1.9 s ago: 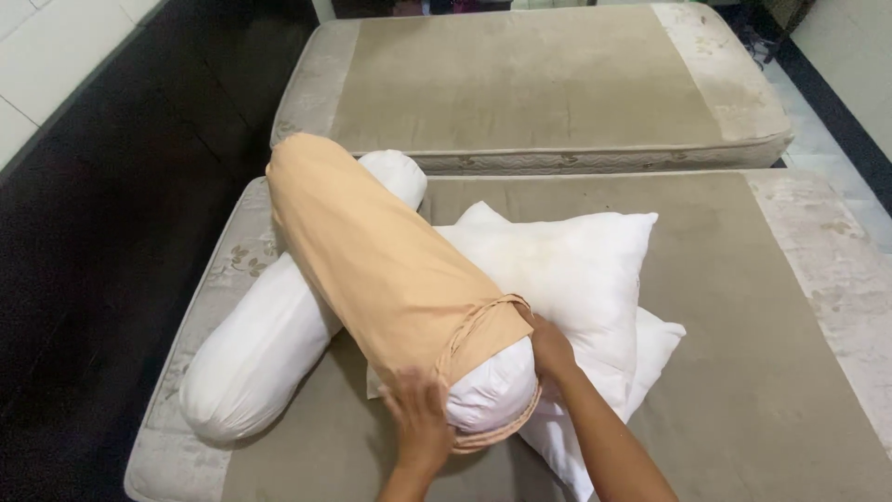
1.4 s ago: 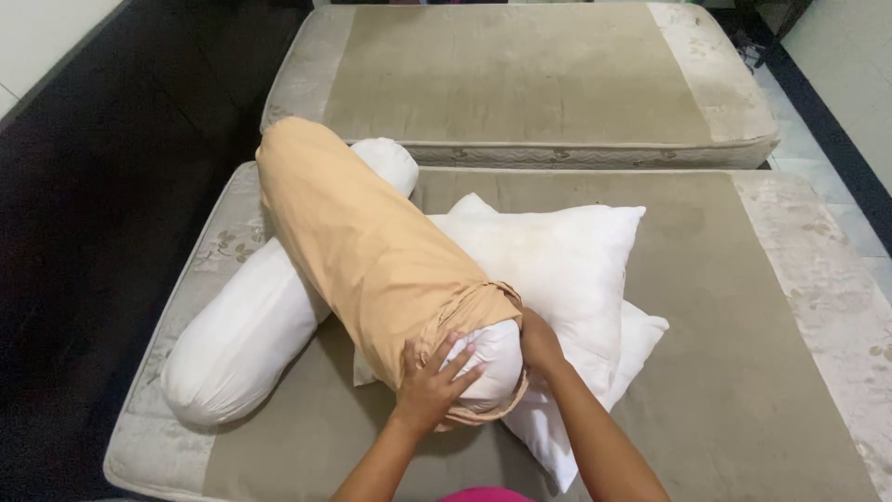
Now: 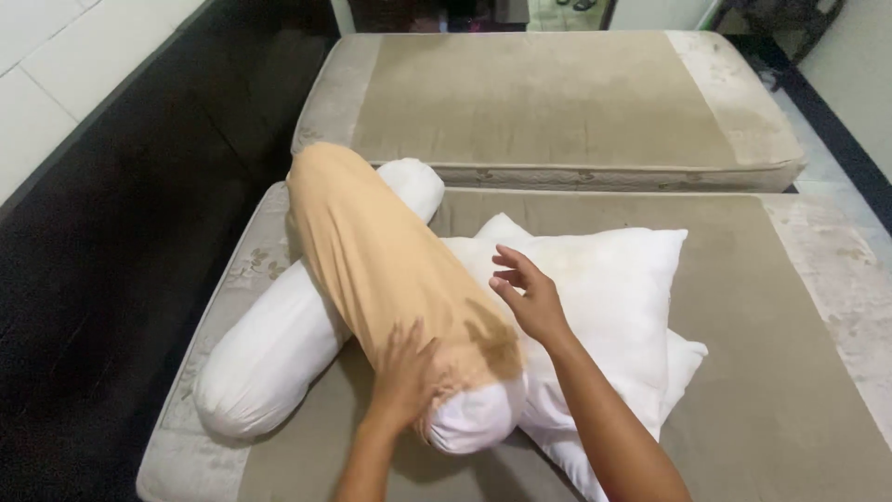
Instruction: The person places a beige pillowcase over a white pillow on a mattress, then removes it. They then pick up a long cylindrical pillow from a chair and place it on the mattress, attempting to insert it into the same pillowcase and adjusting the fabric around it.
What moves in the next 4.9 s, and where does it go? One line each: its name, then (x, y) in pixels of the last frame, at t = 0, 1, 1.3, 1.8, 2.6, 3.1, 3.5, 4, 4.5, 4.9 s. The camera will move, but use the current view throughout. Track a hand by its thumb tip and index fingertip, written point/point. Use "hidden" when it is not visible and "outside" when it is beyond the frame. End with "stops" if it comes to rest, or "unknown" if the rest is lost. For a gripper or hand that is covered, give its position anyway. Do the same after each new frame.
beige bolster pillowcase: (393, 272) (382, 264) (395, 272) (395, 269) (412, 259) (405, 233) (409, 268) (408, 284) (372, 232) (378, 322)
long white bolster pillow: (407, 300) (398, 289) (410, 293) (413, 290) (444, 292) (474, 310) (459, 321) (441, 330) (489, 291) (458, 336)
left hand: (443, 380)/(436, 339) (435, 389)/(404, 361) (457, 405)/(413, 366) (443, 385)/(421, 345) (436, 329)/(438, 321) (405, 277)/(408, 256) (453, 360)/(449, 349) (555, 365)/(558, 346) (368, 226)/(359, 220) (531, 363)/(505, 303)
right hand: (494, 284)/(499, 251) (463, 365)/(447, 334) (508, 342)/(489, 321) (516, 341)/(499, 315) (503, 386)/(493, 360) (606, 361)/(599, 372) (595, 399)/(625, 387) (551, 407)/(593, 385) (640, 320)/(627, 286) (680, 378)/(671, 372)

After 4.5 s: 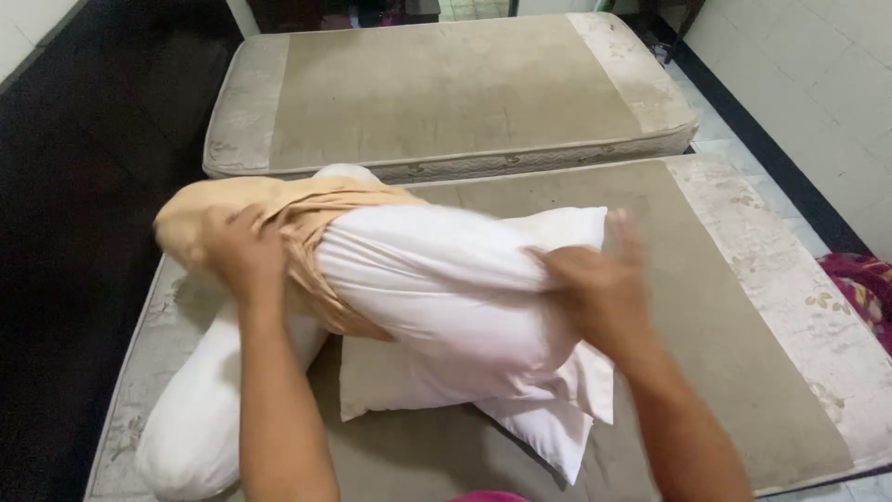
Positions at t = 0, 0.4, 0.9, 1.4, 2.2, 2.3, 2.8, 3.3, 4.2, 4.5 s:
beige bolster pillowcase: (279, 230) (296, 323) (268, 321) (268, 339) (234, 355) (235, 339) (300, 300) (314, 327) (283, 319) (290, 307)
long white bolster pillow: (404, 272) (392, 320) (377, 329) (380, 350) (387, 377) (401, 352) (429, 321) (454, 345) (423, 316) (422, 308)
left hand: (273, 224)/(261, 219) (459, 335)/(428, 281) (392, 305)/(390, 288) (424, 328)/(418, 291) (339, 302)/(323, 297) (237, 280)/(245, 269) (445, 330)/(428, 274) (445, 328)/(436, 295) (385, 307)/(378, 286) (415, 336)/(396, 292)
right hand: (550, 276)/(531, 246) (598, 321)/(591, 317) (490, 320)/(497, 294) (507, 323)/(526, 291) (511, 325)/(522, 337) (566, 276)/(573, 307) (590, 328)/(600, 331) (484, 338)/(498, 329) (494, 303)/(511, 314) (455, 305)/(466, 278)

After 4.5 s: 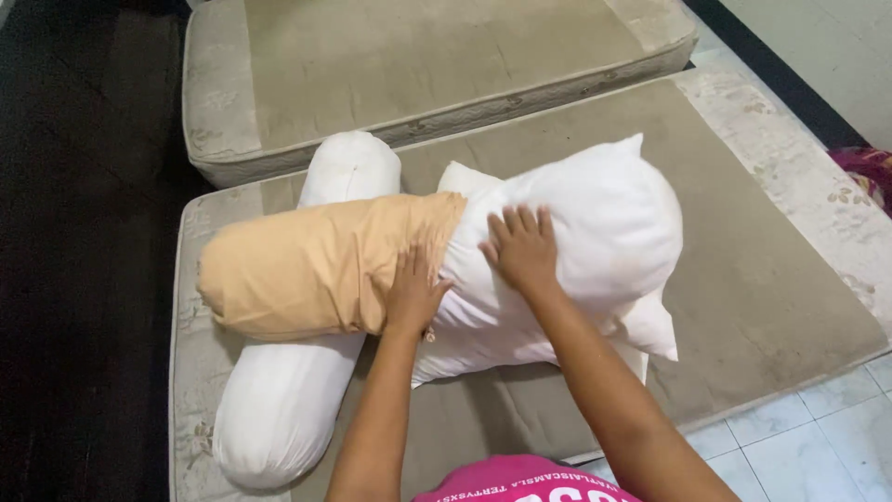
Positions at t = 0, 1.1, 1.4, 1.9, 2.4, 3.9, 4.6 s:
beige bolster pillowcase: (323, 268) (234, 182) (292, 248) (305, 278) (302, 277) (304, 273) (299, 297)
long white bolster pillow: (453, 251) (474, 183) (451, 254) (457, 289) (455, 290) (454, 292) (459, 331)
left hand: (449, 281)/(423, 241) (278, 226)/(256, 216) (415, 230)/(404, 205) (421, 298)/(395, 261) (415, 297)/(392, 261) (413, 306)/(390, 275) (420, 303)/(419, 262)
right hand: (486, 244)/(493, 216) (582, 220)/(606, 215) (426, 260)/(436, 211) (440, 316)/(449, 271) (442, 312)/(448, 273) (441, 289)/(459, 232) (449, 327)/(468, 303)

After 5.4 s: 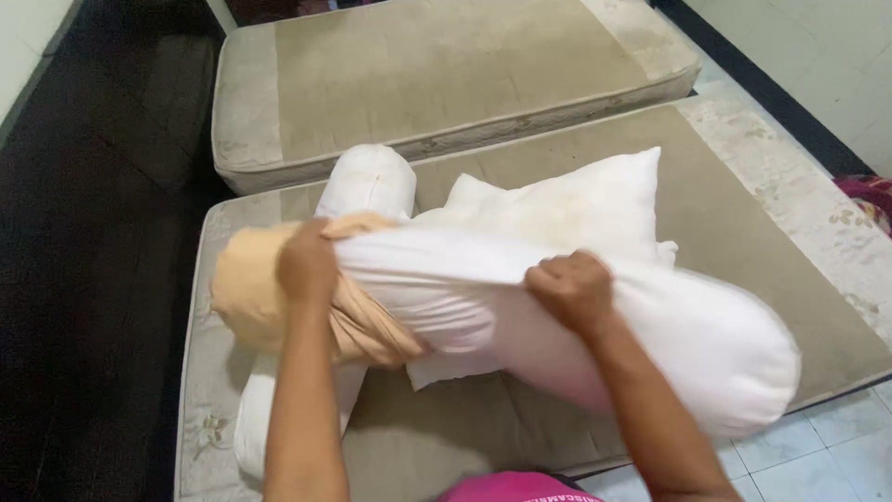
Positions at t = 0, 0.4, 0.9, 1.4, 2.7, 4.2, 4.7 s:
beige bolster pillowcase: (286, 290) (352, 268) (365, 321) (361, 319) (347, 350) (410, 218) (514, 246)
long white bolster pillow: (509, 310) (518, 247) (531, 316) (525, 316) (506, 385) (623, 222) (631, 260)
left hand: (319, 237)/(328, 223) (401, 315)/(386, 276) (455, 341)/(420, 305) (459, 321)/(430, 282) (437, 342)/(438, 320) (437, 300)/(428, 290) (587, 305)/(544, 259)
right hand: (530, 268)/(541, 283) (570, 308)/(574, 281) (485, 312)/(489, 291) (483, 304)/(489, 284) (463, 354)/(481, 323) (623, 264)/(640, 268) (569, 244)/(568, 238)

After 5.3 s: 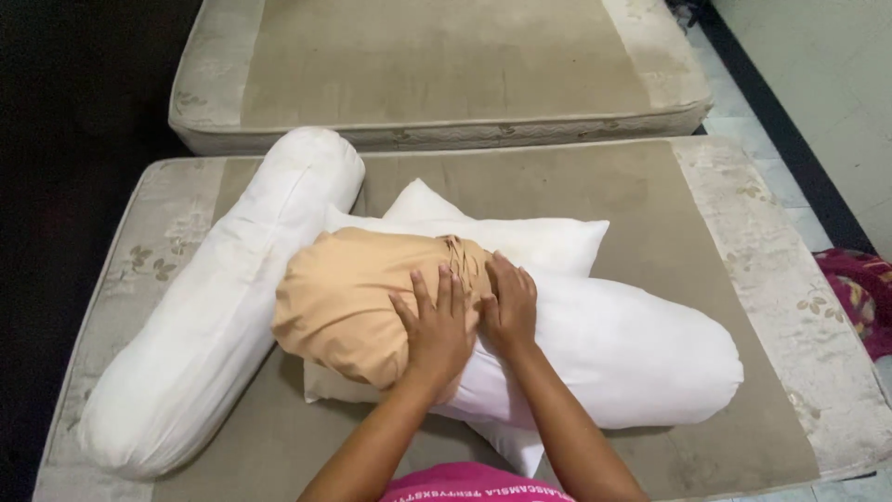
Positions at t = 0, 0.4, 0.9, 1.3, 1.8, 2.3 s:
beige bolster pillowcase: (379, 300) (341, 291) (312, 349) (299, 361) (291, 375) (302, 392)
long white bolster pillow: (523, 342) (532, 345) (513, 402) (514, 429) (508, 436) (550, 344)
left hand: (473, 329)/(456, 278) (335, 304)/(315, 272) (399, 332)/(394, 293) (345, 331)/(358, 307) (264, 338)/(271, 320) (191, 393)/(199, 382)
right hand: (485, 297)/(486, 262) (461, 293)/(472, 274) (413, 354)/(423, 338) (432, 362)/(449, 371) (488, 364)/(497, 399) (716, 314)/(705, 342)

